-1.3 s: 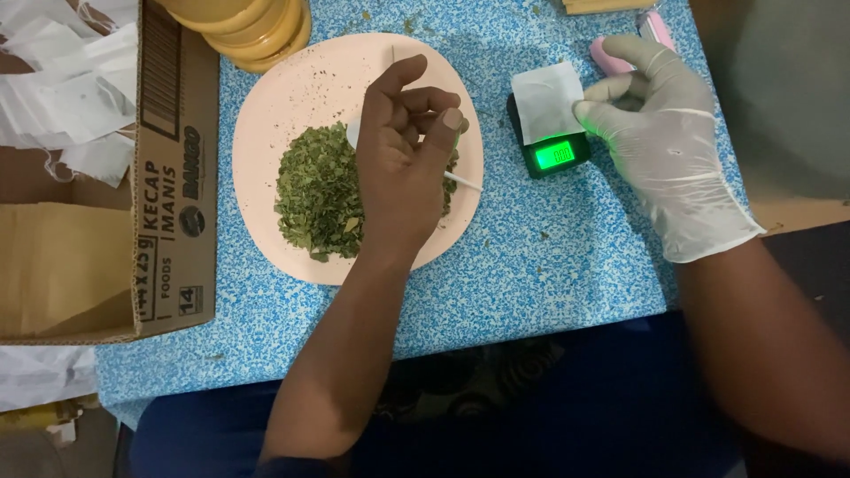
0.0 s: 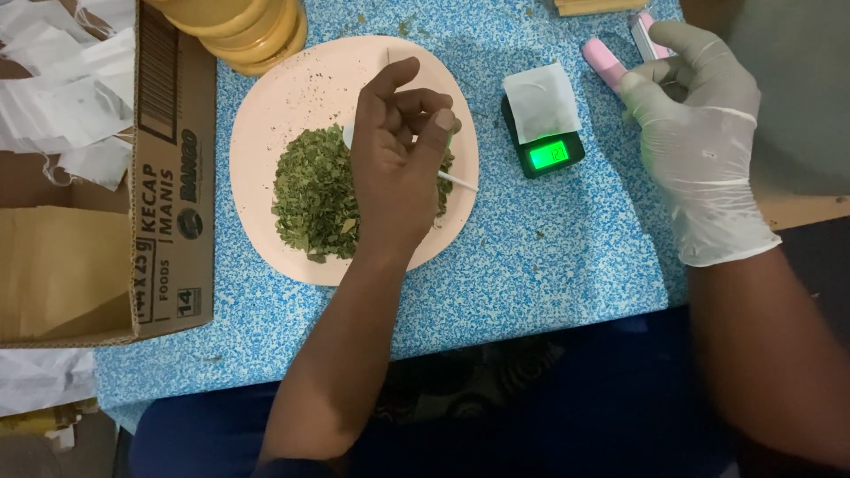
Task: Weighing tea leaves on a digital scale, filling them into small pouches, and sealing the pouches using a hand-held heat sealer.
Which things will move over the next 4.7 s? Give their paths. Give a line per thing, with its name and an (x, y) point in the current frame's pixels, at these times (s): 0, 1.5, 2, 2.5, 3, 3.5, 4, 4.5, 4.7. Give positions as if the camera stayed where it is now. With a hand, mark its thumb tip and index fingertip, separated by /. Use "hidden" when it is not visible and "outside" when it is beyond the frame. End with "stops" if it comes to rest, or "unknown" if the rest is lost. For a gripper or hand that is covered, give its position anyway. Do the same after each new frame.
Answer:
white tea bag: (542, 102) (542, 102) (542, 102) (542, 102) (542, 102) (538, 105) (519, 105) (480, 110) (476, 110)
left hand: (443, 115)/(417, 72) (443, 115)/(418, 73) (444, 116)/(418, 72) (441, 114)/(415, 72) (442, 117)/(416, 73) (443, 120)/(419, 74) (475, 135)/(441, 72) (466, 133)/(446, 86) (460, 131)/(435, 82)
right hand: (596, 62)/(642, 30) (593, 57)/(642, 27) (595, 57)/(642, 27) (594, 59)/(642, 27) (601, 69)/(636, 29) (572, 86)/(573, 46) (562, 108)/(588, 35) (581, 99)/(572, 48) (571, 112)/(540, 82)

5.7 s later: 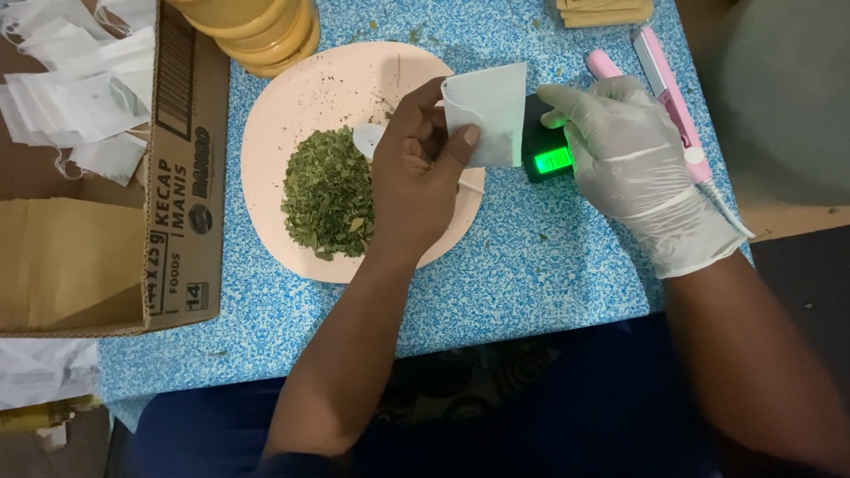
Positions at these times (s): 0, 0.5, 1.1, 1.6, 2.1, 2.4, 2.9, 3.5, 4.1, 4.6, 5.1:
white tea bag: (486, 114) (488, 115) (490, 115) (491, 116) (499, 121) (532, 98) (552, 97) (548, 108) stops
left hand: (470, 132)/(448, 86) (471, 134)/(449, 86) (471, 134)/(449, 84) (473, 134)/(449, 86) (488, 140)/(465, 92) (485, 135)/(467, 88) (480, 133)/(459, 87) stops
right hand: (574, 120)/(549, 91) (611, 120)/(575, 85) (606, 136)/(575, 104) (603, 139)/(572, 99) (524, 146)/(529, 81) (562, 119)/(580, 49) (576, 107)/(594, 42) (594, 96)/(589, 57) (601, 62)/(620, 48) stops

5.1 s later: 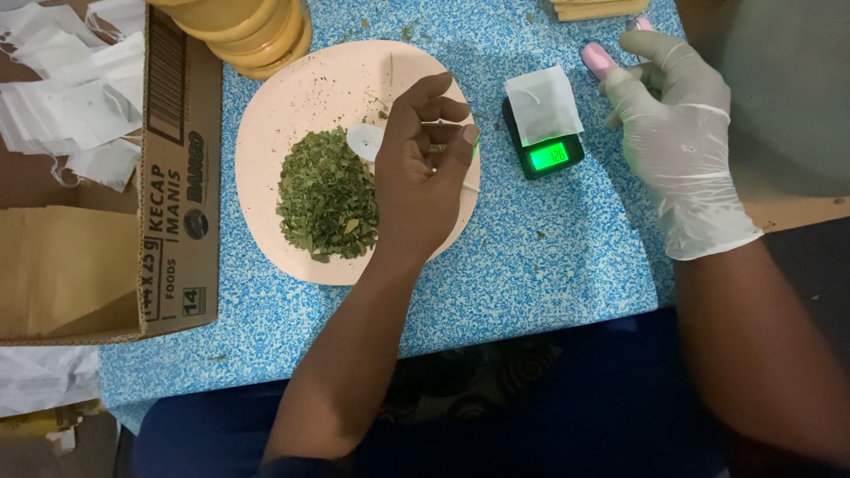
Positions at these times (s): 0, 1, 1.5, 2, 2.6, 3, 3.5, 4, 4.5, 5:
white tea bag: (543, 106) (543, 106) (543, 106) (543, 106) (539, 106) (536, 95) (491, 117) (475, 110) stops
right hand: (594, 53)/(617, 35) (594, 57)/(616, 39) (595, 58)/(615, 42) (593, 59)/(611, 44) (567, 86)/(578, 53) (574, 86)/(580, 30) (541, 113)/(551, 54) (566, 114)/(538, 78) stops

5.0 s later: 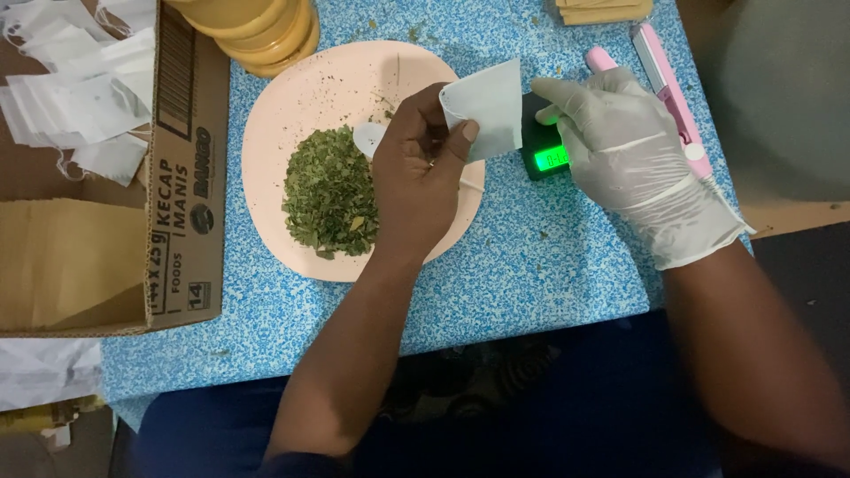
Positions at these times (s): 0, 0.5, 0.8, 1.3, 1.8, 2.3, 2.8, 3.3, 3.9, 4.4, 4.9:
white tea bag: (485, 109) (488, 110) (490, 110) (491, 111) (492, 113) (505, 127) (534, 115) (552, 98) (550, 106) stops
left hand: (468, 128)/(453, 91) (472, 130)/(456, 92) (473, 131)/(458, 93) (473, 131)/(460, 93) (475, 130)/(459, 92) (486, 135)/(479, 105) (488, 133)/(479, 95) stops
right hand: (570, 118)/(544, 81) (620, 97)/(594, 52) (615, 131)/(586, 92) (595, 136)/(575, 103) (602, 131)/(577, 89) (535, 138)/(532, 83) (561, 121)/(570, 70) (579, 103)/(575, 54) (574, 104)/(578, 62) (610, 80)/(595, 55) (599, 59)/(618, 55)

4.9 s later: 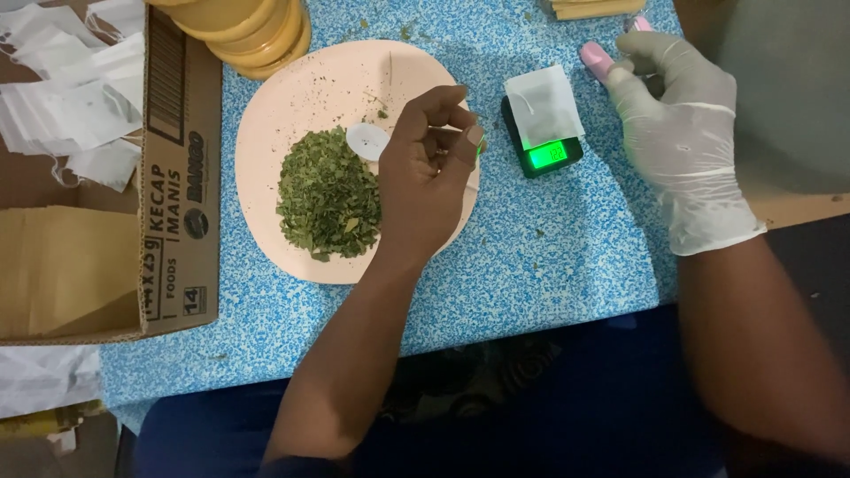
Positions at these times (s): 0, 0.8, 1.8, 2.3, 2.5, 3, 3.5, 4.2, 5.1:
white tea bag: (543, 105) (543, 105) (543, 105) (540, 107) (540, 105) (531, 94) (490, 88) (454, 122) (323, 275)
left hand: (474, 132)/(462, 94) (473, 133)/(462, 95) (474, 133)/(463, 95) (473, 134)/(462, 95) (471, 132)/(462, 95) (470, 131)/(460, 95) (487, 138)/(483, 76) (436, 127)/(446, 108) (292, 285)/(296, 246)
right hand: (590, 54)/(610, 50) (592, 57)/(616, 43) (600, 74)/(590, 52) (570, 86)/(574, 59) (569, 85)/(573, 61) (571, 91)/(569, 40) (506, 131)/(526, 76) (546, 121)/(545, 63) (336, 263)/(324, 209)

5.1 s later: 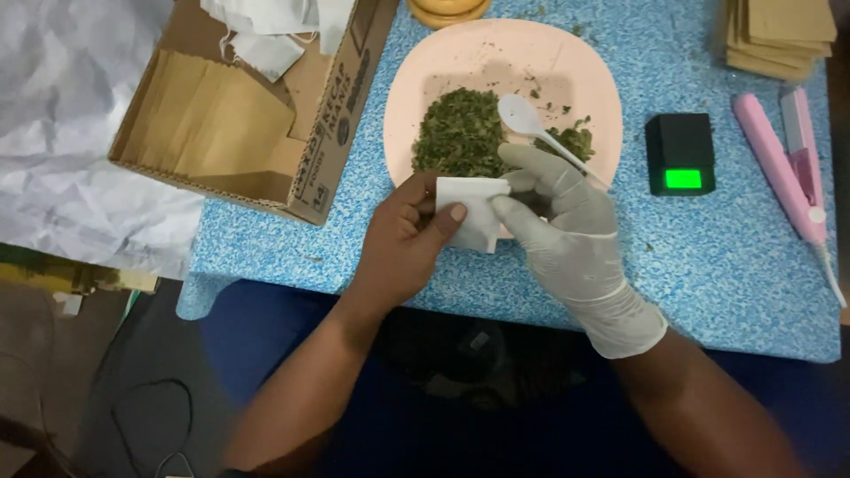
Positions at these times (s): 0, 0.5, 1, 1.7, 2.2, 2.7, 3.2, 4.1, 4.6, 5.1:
white tea bag: (471, 212) (458, 215) (444, 221) stops
brown paper pouch: (792, 19) (792, 19) (783, 23) (772, 30) outside (522, 46) (457, 53) (458, 45) (465, 49) (460, 93)
left hand: (462, 207)/(465, 177) (439, 198)/(440, 173) (438, 190)/(435, 169) (434, 183)/(430, 161) (458, 168)/(457, 141) (506, 88)/(507, 37) (455, 101)/(449, 48) (447, 104)/(447, 66) (450, 103)/(451, 62) (473, 147)/(464, 28)
right hand: (502, 202)/(509, 151) (488, 208)/(486, 163) (754, 63)/(774, 23) (785, 50)/(783, 16) outside (556, 70)/(543, 35) (457, 81)/(443, 52) (449, 84)/(443, 57) (460, 85)/(455, 77) (470, 83)/(449, 93)

